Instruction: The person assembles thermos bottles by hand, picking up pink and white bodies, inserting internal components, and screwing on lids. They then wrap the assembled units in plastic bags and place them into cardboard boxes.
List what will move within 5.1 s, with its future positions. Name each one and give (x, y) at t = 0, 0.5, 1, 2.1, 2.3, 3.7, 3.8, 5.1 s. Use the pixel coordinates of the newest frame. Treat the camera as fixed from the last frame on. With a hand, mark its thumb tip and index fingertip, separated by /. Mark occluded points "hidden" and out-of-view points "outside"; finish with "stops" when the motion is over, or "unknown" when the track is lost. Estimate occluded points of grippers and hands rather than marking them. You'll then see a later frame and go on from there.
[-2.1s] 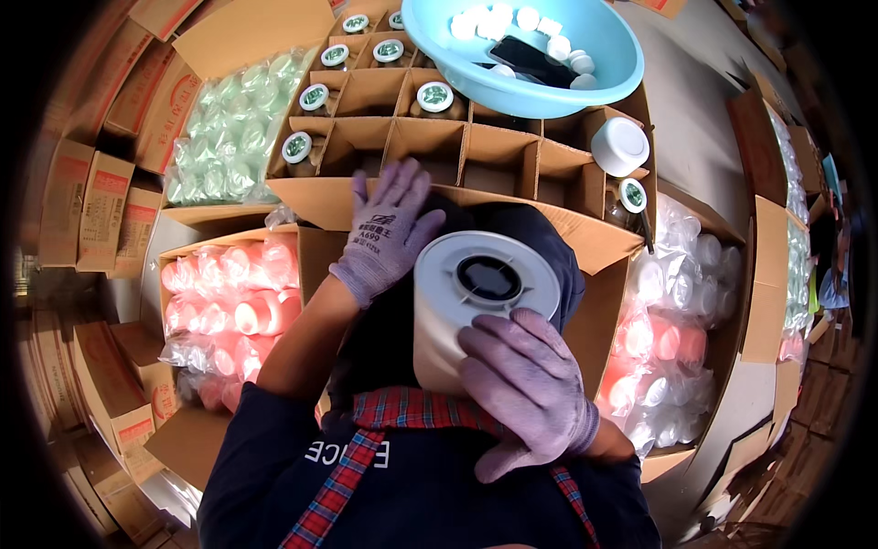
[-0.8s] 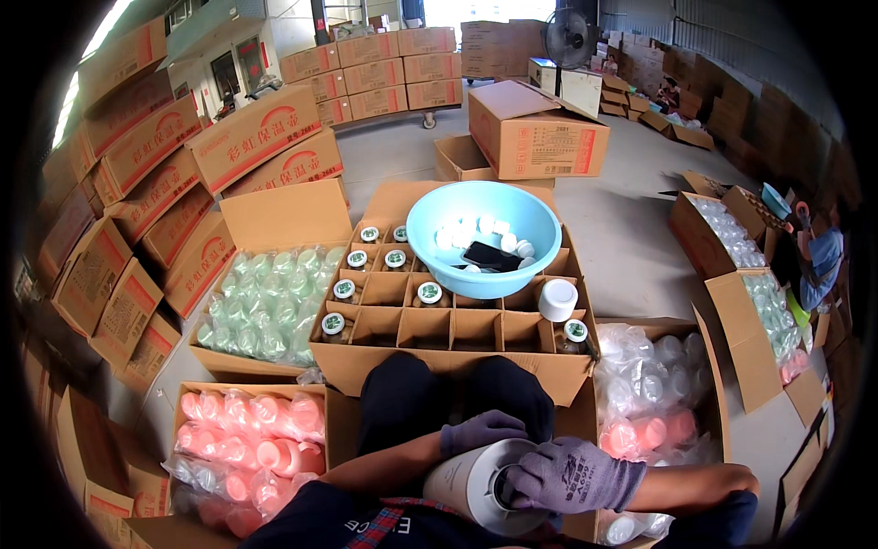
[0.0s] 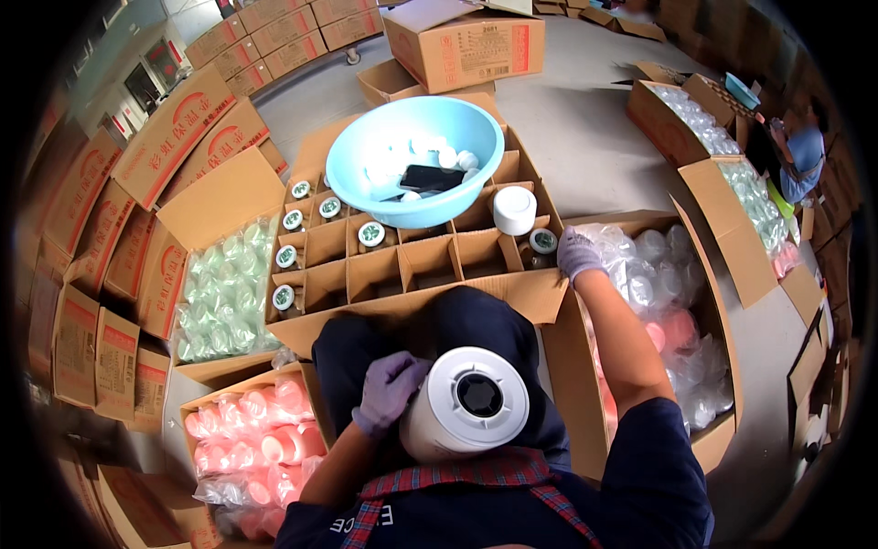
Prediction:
white thermos body: (460, 408) (459, 439) (465, 447) (438, 366) (429, 384) (448, 391) (464, 381) (449, 413)
white thermos cap: (514, 210) (514, 210) (514, 210) (514, 210) (514, 210) (438, 319) (461, 313) (397, 338)
small pronged hand tool: (562, 247) (498, 429) (492, 430) (547, 274) (551, 260) stops
left hand: (419, 366)/(427, 370) (481, 380)/(486, 387) (447, 405)/(443, 396) (421, 414)/(385, 405) (419, 424)/(389, 419) (481, 443)/(457, 404) (486, 441)/(462, 400) (459, 440)/(457, 388)
right hand: (559, 245)/(564, 235) (533, 456)/(510, 447) (509, 450)/(498, 439) (508, 258)/(494, 242) (499, 329)/(436, 334) (446, 337)/(444, 286) (457, 332)/(451, 287) (379, 346)/(402, 339)

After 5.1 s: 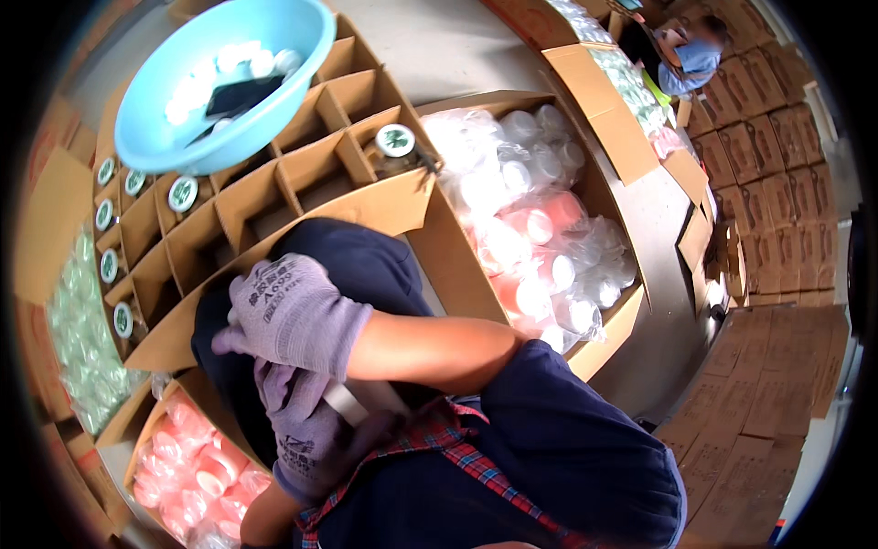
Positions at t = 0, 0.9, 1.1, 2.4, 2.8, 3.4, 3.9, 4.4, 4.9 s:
white thermos body: (354, 405) (365, 372) (367, 391) (326, 401) (326, 401) (326, 401) (326, 401) (334, 408) (312, 405)
white thermos cap: (254, 323) (303, 312) (272, 335) (280, 315) (280, 315) (280, 315) (280, 315) (278, 324) (260, 320)
clear plastic bag: hidden hidden hidden (207, 249) (188, 266) (211, 265) (203, 330) (281, 384) (262, 371)
left hand: (379, 427)/(351, 372) (411, 405)/(392, 368) (418, 399)/(389, 366) (246, 278)/(205, 213) (151, 223)/(143, 197) (157, 283)/(152, 265) (246, 339)/(187, 316) (302, 445)/(285, 432) (364, 410)/(351, 397)
right hand: (237, 342)/(262, 315) (300, 326)/(276, 287) (281, 338)/(262, 299) (205, 53)/(190, 45) (295, 248)/(267, 193) (316, 208)/(303, 190) (350, 323)/(351, 303) (432, 440)/(427, 430) (492, 387)/(471, 373)

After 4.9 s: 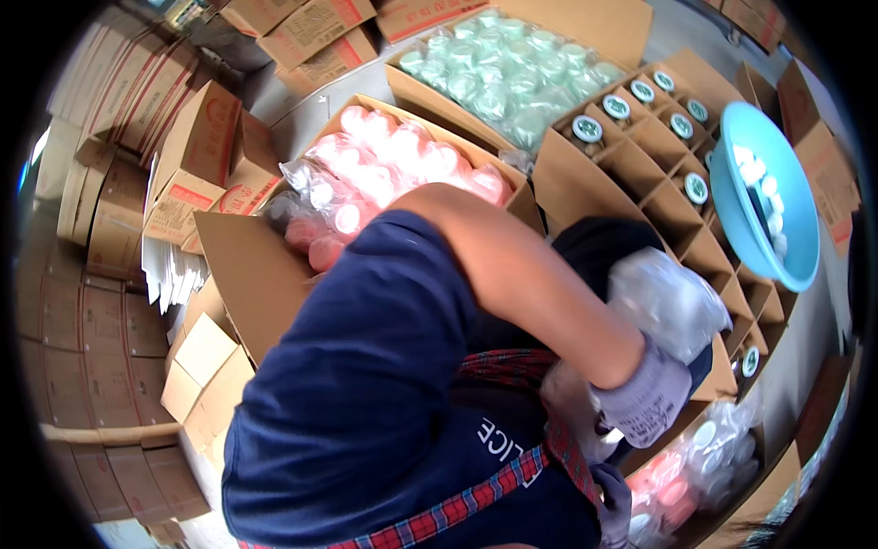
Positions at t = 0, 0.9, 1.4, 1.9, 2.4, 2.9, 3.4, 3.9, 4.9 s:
white thermos body: (624, 357) (447, 260) (447, 247) (445, 252) (463, 232) stops
clear plastic bag: (656, 313) (449, 257) (450, 244) (446, 251) (463, 232) stops
pink thermos body: hidden hidden hidden (415, 217) (396, 214) (391, 204) (676, 346) (655, 342) (655, 342)
pink thermos base with black center: hidden hidden hidden hidden hidden hidden (729, 314) (720, 308) (726, 239)
pink thermos cap: hidden hidden hidden hidden hidden (354, 201) (636, 400) hidden hidden
left hand: (609, 397)/(615, 384) (470, 240)/(466, 238) (472, 246)/(474, 235) (463, 258)/(467, 254) (428, 224)/(431, 223) (392, 182)/(387, 160) (625, 279)/(643, 267) (702, 263)/(709, 253) (725, 216)/(725, 206)
right hand: (585, 490)/(594, 470) (641, 431)/(638, 431) (650, 418)/(642, 432) (653, 414)/(645, 431) (657, 410)/(648, 432) (646, 413)/(638, 424) (697, 353)/(734, 330) (699, 384)/(724, 353) (757, 226)/(769, 220)

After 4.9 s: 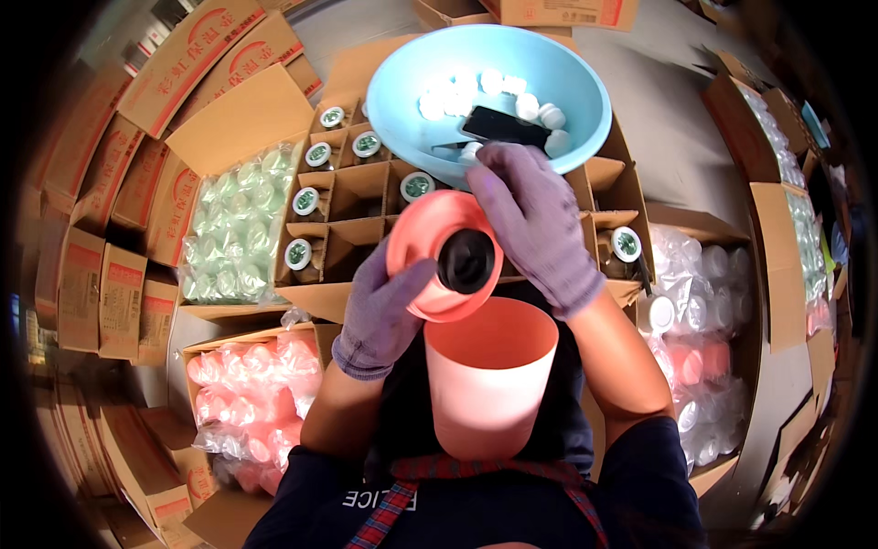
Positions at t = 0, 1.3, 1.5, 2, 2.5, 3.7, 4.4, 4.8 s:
pink thermos body: (487, 382) (487, 385) (477, 389) (333, 356) (335, 302) (488, 376) (492, 368) (481, 376)
pink thermos base with black center: (446, 257) (296, 244) stops
pink thermos cap: hidden (471, 464) (475, 473) (441, 455) (512, 114) (452, 135) stops
thin metal tweezers: (450, 145) (450, 145) (450, 145) (450, 145) (450, 145) (450, 145) (484, 116) (508, 96)
left hand: (410, 256)/(428, 211) (304, 245)/(256, 218) (443, 392)/(438, 341) (238, 322)/(259, 303) (238, 303)/(268, 274) (489, 381)/(452, 367) (477, 386)/(446, 366) (467, 355)/(436, 352)
right hand: (468, 198)/(482, 166) (518, 363)/(523, 313) (538, 365)/(551, 301) (465, 476)/(457, 487) (497, 139)/(524, 94) (526, 138)/(530, 117) (467, 144)/(463, 143) (536, 118)/(524, 102)

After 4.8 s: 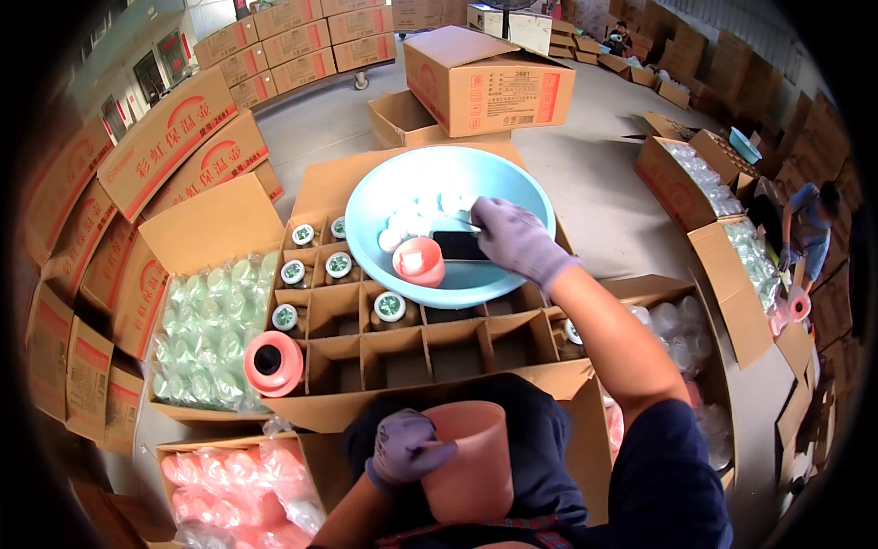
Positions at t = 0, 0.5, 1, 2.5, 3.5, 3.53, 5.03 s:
pink thermos body: (466, 464) (466, 445) (516, 507) (536, 494) (534, 497) (535, 499) (486, 448)
thin metal tweezers: (464, 222) (584, 452) (555, 453) (552, 473) (560, 486) (565, 478) (545, 492)
left hand: (454, 447)/(425, 449) (389, 415)/(382, 396) (505, 529)/(498, 472) (542, 517)/(548, 464) (537, 523)/(543, 469) (537, 524)/(543, 470) (523, 493)/(532, 469)
right hand: (487, 237)/(476, 223) (581, 476)/(574, 444) (553, 471)/(546, 447) (582, 488)/(575, 464) (584, 491)/(578, 472) (585, 490)/(580, 472) (560, 509)/(561, 490)

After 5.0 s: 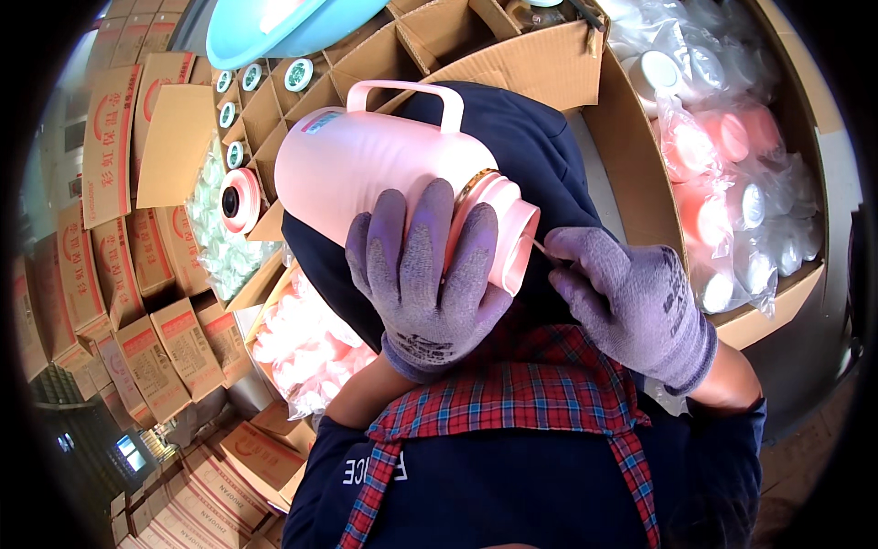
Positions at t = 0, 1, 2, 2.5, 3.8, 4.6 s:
pink thermos body: (391, 185) (397, 188) (402, 188) (413, 193) (406, 197) (332, 206)
thin metal tweezers: (538, 246) (540, 239) (529, 280) (532, 272) (525, 290) hidden
left hand: (494, 251)/(480, 206) (500, 239)/(499, 215) (510, 254)/(491, 231) (525, 262)/(481, 236) (525, 262)/(498, 257) (394, 261)/(268, 199)
right hand: (566, 280)/(559, 244) (563, 260)/(555, 241) (554, 277)/(534, 271) (551, 282)/(532, 249) (542, 293)/(541, 306) (643, 250)/(621, 222)

